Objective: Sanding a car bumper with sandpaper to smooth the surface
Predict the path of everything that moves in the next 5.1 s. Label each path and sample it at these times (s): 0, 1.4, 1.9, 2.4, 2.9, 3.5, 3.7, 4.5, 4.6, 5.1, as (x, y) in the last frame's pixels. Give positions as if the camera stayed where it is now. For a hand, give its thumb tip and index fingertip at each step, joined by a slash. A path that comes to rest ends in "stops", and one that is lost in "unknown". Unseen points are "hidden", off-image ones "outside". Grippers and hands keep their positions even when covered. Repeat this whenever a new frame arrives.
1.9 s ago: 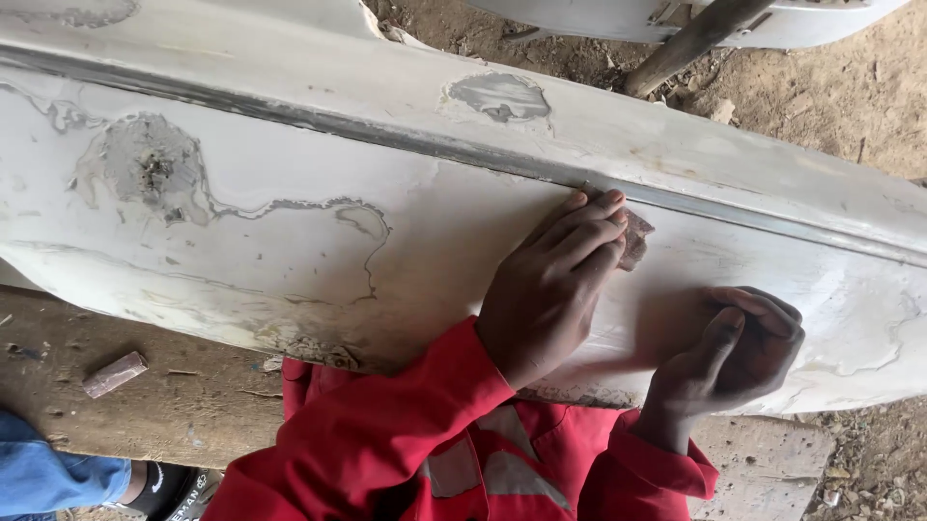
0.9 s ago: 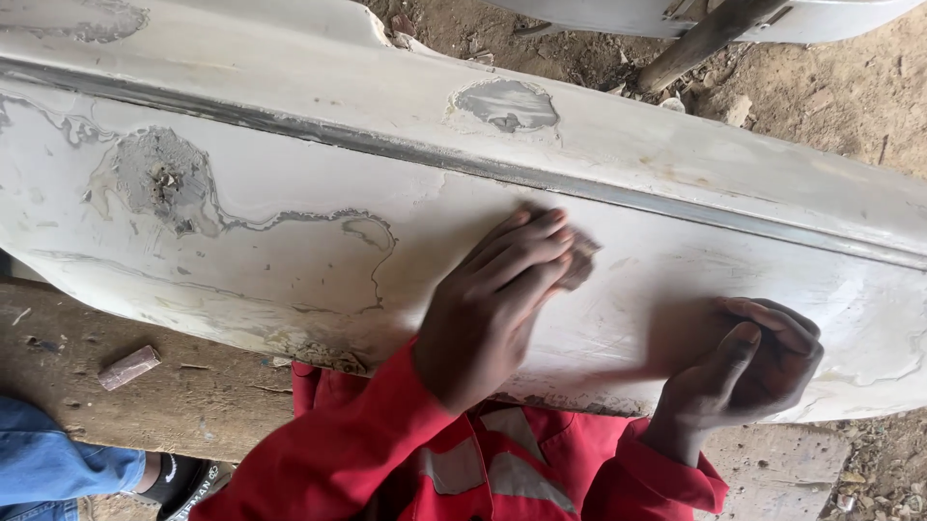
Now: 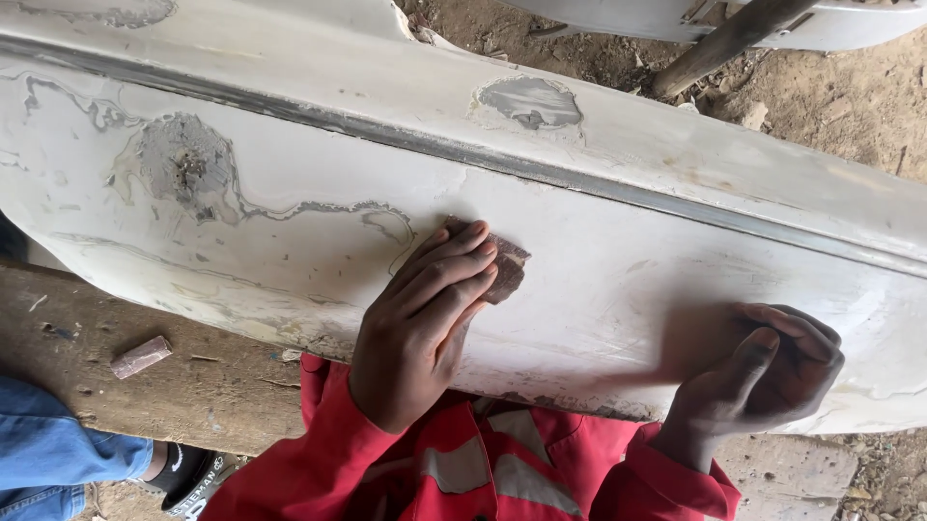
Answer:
folded brown sandpaper piece: (491, 260) (457, 165) (474, 184) (461, 227) (463, 232) (483, 220) (498, 231) (514, 218) (515, 245) (524, 243)
left hand: (478, 291)/(500, 267) (454, 196)/(467, 165) (466, 212)/(484, 186) (451, 260)/(467, 229) (452, 264)/(471, 234) (474, 252)/(492, 224) (480, 261)/(504, 235) (498, 245)/(517, 221) (499, 275)/(523, 251) (512, 273)/(528, 252)

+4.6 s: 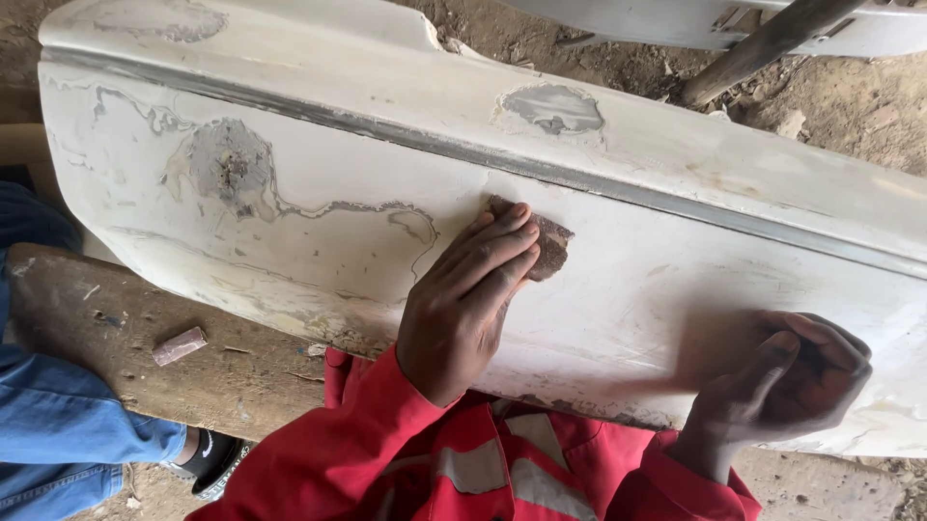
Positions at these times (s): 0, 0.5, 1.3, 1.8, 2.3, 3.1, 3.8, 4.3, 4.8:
folded brown sandpaper piece: (535, 239) (543, 237) (519, 203) (588, 298) (647, 341) (555, 306) (554, 319) (605, 295) (617, 267)
left hand: (518, 269)/(541, 245) (531, 267)/(547, 246) (510, 229)/(516, 216) (574, 328)/(589, 313) (635, 368)/(654, 347) (534, 333)/(560, 313) (529, 343)/(560, 323) (581, 315)/(609, 299) (590, 291)/(618, 272)

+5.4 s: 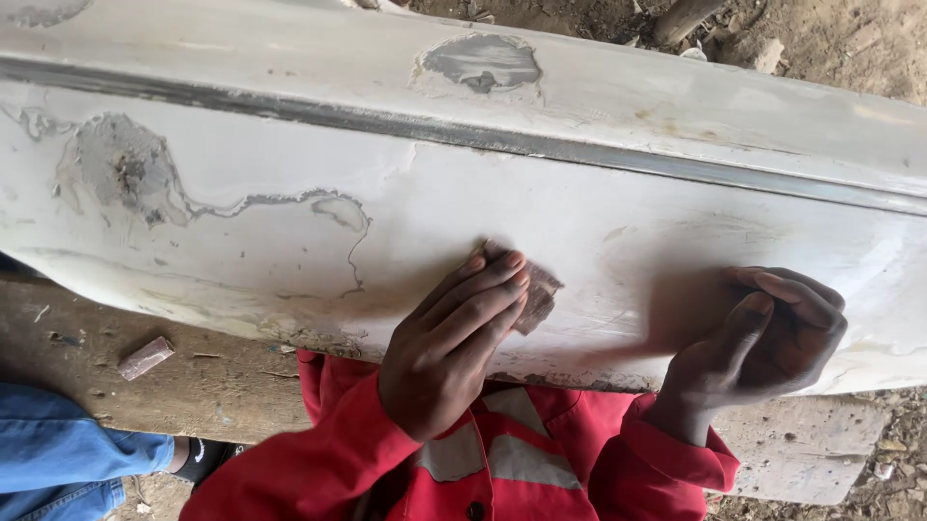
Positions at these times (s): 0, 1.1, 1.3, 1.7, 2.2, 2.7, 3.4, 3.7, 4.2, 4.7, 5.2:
folded brown sandpaper piece: (526, 287) (528, 195) (487, 246) (494, 191) (496, 189) (475, 199) (540, 252) (535, 248) (540, 266) (537, 268) (583, 270)
left hand: (503, 310)/(530, 292) (510, 225)/(532, 192) (472, 278)/(491, 250) (487, 223)/(499, 196) (488, 226)/(502, 197) (438, 229)/(464, 210) (543, 283)/(550, 262) (516, 281)/(522, 248) (494, 281)/(515, 245) (469, 267)/(525, 260) (475, 271)/(516, 261)
right hand: (771, 294)/(764, 286) (769, 296)/(764, 285) (767, 294)/(761, 285) (768, 295)/(761, 283) (766, 293)/(760, 281) (772, 293)/(768, 280) (651, 325)/(672, 295) (518, 293)/(524, 272) (565, 287)/(552, 273) (498, 287)/(505, 261) (561, 284)/(540, 268)

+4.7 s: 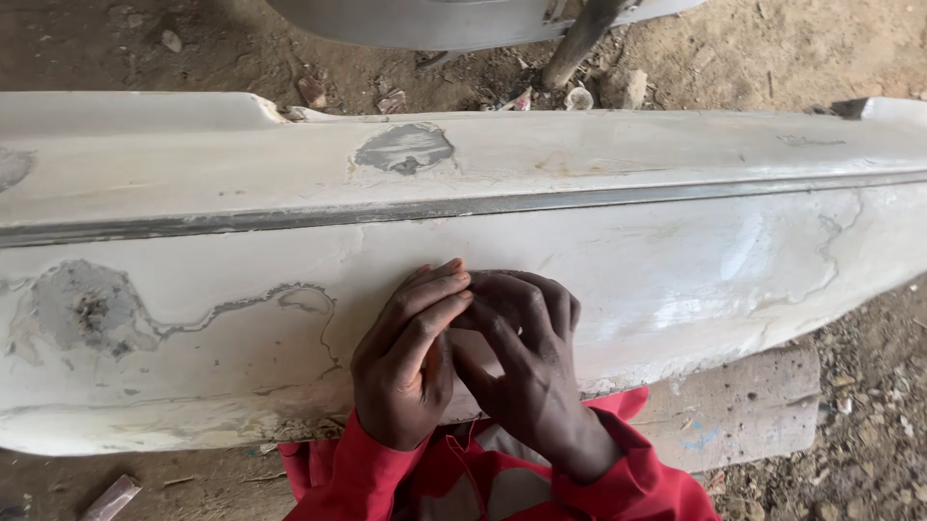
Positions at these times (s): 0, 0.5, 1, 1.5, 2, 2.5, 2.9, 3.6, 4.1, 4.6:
folded brown sandpaper piece: (485, 301) (523, 293) (559, 281) (571, 269) (570, 274) (579, 248) (563, 239) (574, 242) (566, 246) (574, 270)
left hand: (426, 315)/(472, 297) (431, 317)/(465, 300) (434, 316)/(467, 298) (433, 318)/(467, 299) (440, 324)/(471, 304) (444, 290)/(468, 267) (413, 279)/(430, 265) (413, 286)/(428, 275) (431, 299)/(459, 276) (436, 306)/(468, 284)
right hand: (457, 327)/(456, 302) (508, 310)/(487, 301) (529, 293)/(535, 280) (525, 305)/(533, 274) (549, 305)/(536, 284) (537, 280)/(540, 260) (523, 273)/(521, 253) (529, 278)/(531, 256) (526, 290)/(526, 269) (547, 286)/(539, 284)

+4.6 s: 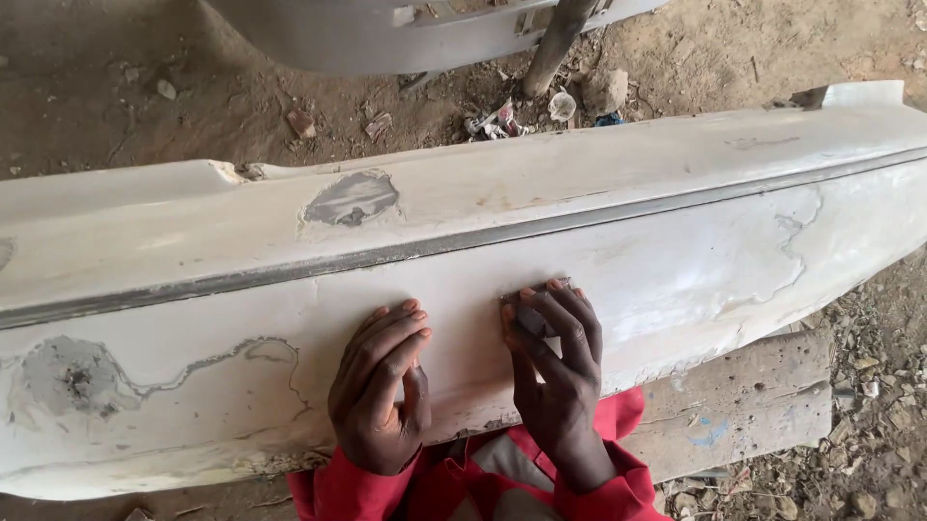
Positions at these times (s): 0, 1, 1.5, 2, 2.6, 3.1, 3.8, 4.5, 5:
folded brown sandpaper piece: (535, 307) (547, 277) (584, 257) (627, 232) (660, 221) (665, 215) (597, 232) (607, 231) (520, 246)
right hand: (510, 323)/(501, 323) (530, 276)/(528, 298) (568, 260)/(564, 275) (600, 236)/(607, 229) (633, 226)/(638, 219) (638, 218)/(642, 212) (573, 243)/(574, 241) (590, 239)/(581, 238) (499, 257)/(494, 256)

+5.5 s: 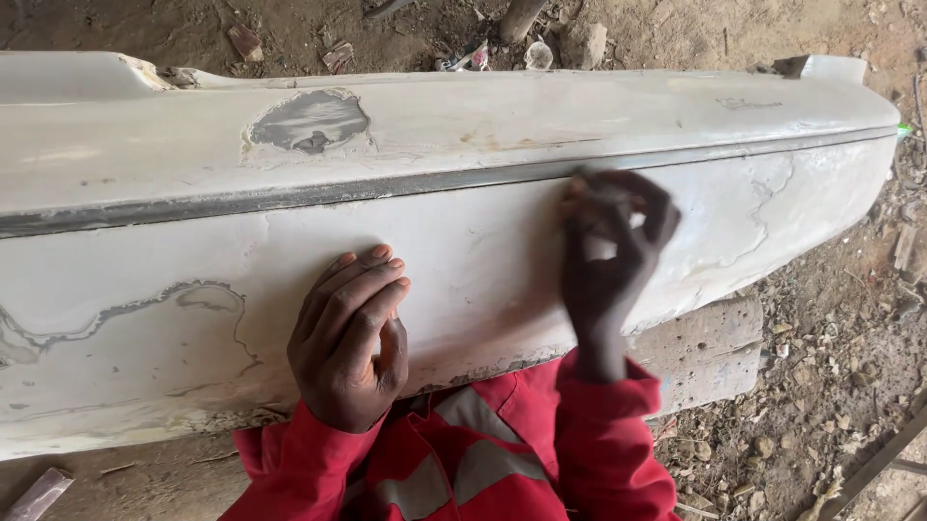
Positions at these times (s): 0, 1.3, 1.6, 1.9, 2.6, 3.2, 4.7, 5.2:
folded brown sandpaper piece: (591, 192) (505, 234) (574, 211) (561, 219) (513, 240) (558, 221) (559, 221) (592, 210)
right hand: (569, 194)/(561, 208) (475, 245)/(480, 251) (548, 213)/(545, 219) (532, 218)/(535, 226) (485, 254)/(490, 258) (527, 228)/(531, 231) (526, 232)/(531, 229) (561, 216)/(562, 222)

